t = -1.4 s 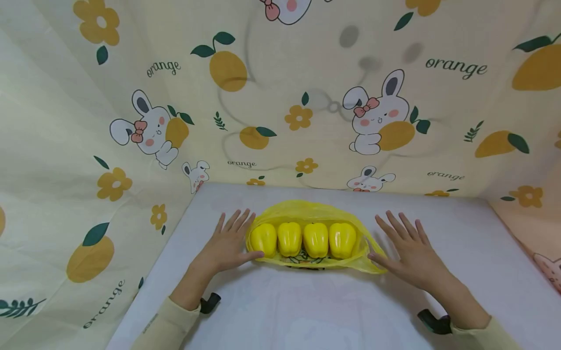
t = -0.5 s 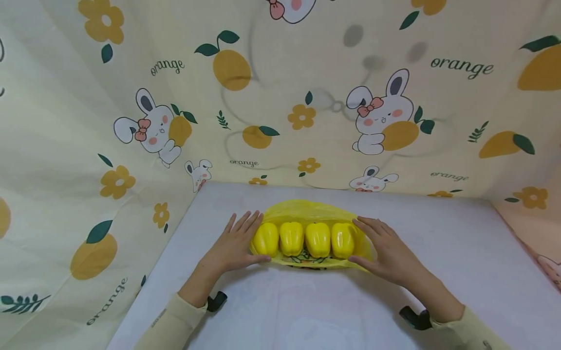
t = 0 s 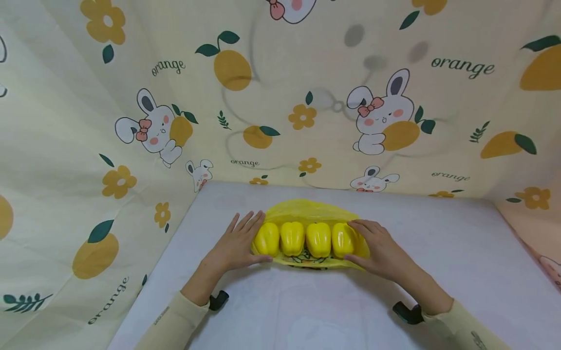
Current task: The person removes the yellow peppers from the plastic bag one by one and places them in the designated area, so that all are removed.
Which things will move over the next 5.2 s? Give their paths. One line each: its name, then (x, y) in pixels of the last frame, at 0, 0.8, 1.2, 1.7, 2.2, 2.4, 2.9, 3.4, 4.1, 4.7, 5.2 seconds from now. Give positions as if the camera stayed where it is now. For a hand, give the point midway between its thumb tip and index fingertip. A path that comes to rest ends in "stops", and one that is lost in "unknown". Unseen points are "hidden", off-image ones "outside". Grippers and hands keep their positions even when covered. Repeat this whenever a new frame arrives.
yellow pepper: (344, 240) (344, 240) (343, 239) (343, 239) (344, 239) (345, 238) (352, 235) (362, 232) (377, 230) (392, 232) (397, 234)
right hand: (352, 241) (350, 240) (350, 239) (351, 240) (352, 239) (353, 238) (360, 236) (369, 234) (385, 233) (400, 233) (406, 234)

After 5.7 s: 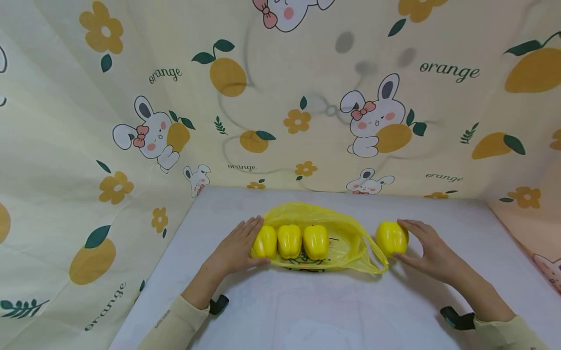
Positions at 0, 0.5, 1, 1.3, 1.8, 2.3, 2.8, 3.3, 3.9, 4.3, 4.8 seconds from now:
right hand: (400, 240) (399, 242) (398, 243) (398, 244) (395, 240) (376, 236) (357, 239) (342, 241) (329, 243) stops

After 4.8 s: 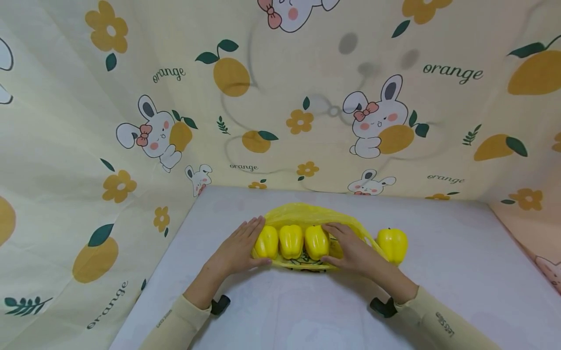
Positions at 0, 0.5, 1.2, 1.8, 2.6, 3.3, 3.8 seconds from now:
yellow pepper: (317, 243) (317, 243) (319, 243) (325, 239) (344, 231) (366, 226) (382, 226)
right hand: (327, 243) (327, 243) (328, 241) (336, 239) (356, 233) (378, 230) (392, 230)

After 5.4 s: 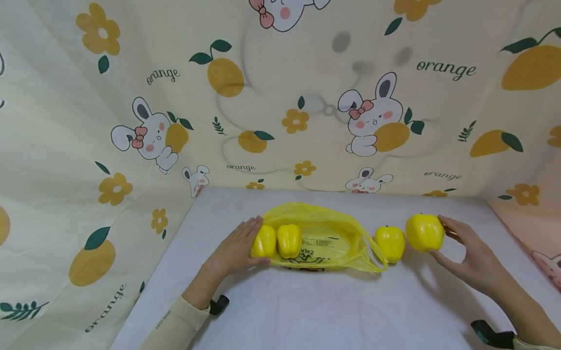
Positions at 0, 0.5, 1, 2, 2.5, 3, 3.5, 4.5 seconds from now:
yellow pepper: (424, 232) (425, 240) (423, 245) (419, 246) stops
right hand: (437, 238) (438, 243) (435, 246) (429, 248) (429, 245) (414, 237) (390, 234) (349, 238)

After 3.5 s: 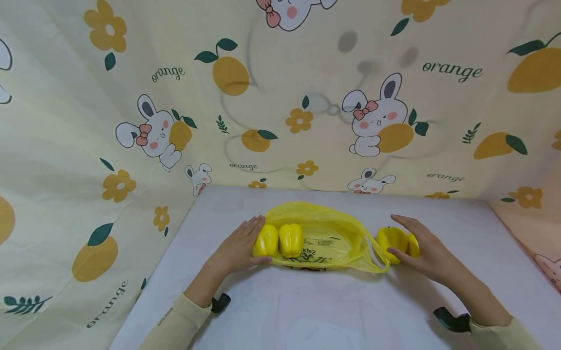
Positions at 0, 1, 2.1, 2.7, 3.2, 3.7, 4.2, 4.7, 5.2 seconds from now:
right hand: (393, 235) (351, 238) (317, 241) (305, 239) stops

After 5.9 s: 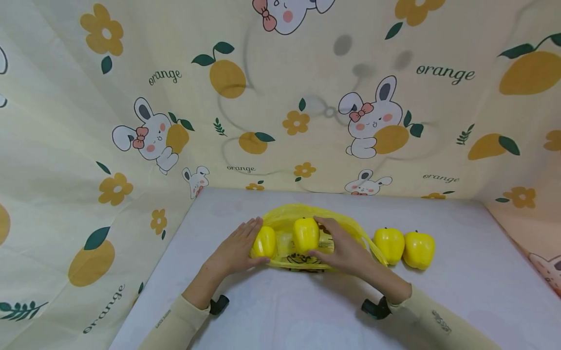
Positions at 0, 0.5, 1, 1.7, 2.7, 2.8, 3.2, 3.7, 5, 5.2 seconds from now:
yellow pepper: (306, 234) (316, 232) (331, 229) (353, 226) (386, 225) (391, 225) (406, 224) (426, 224) (456, 238) (455, 243)
right hand: (316, 235) (328, 233) (341, 231) (364, 228) (398, 228) (402, 227) (418, 226) (439, 226) (467, 238) (466, 241)

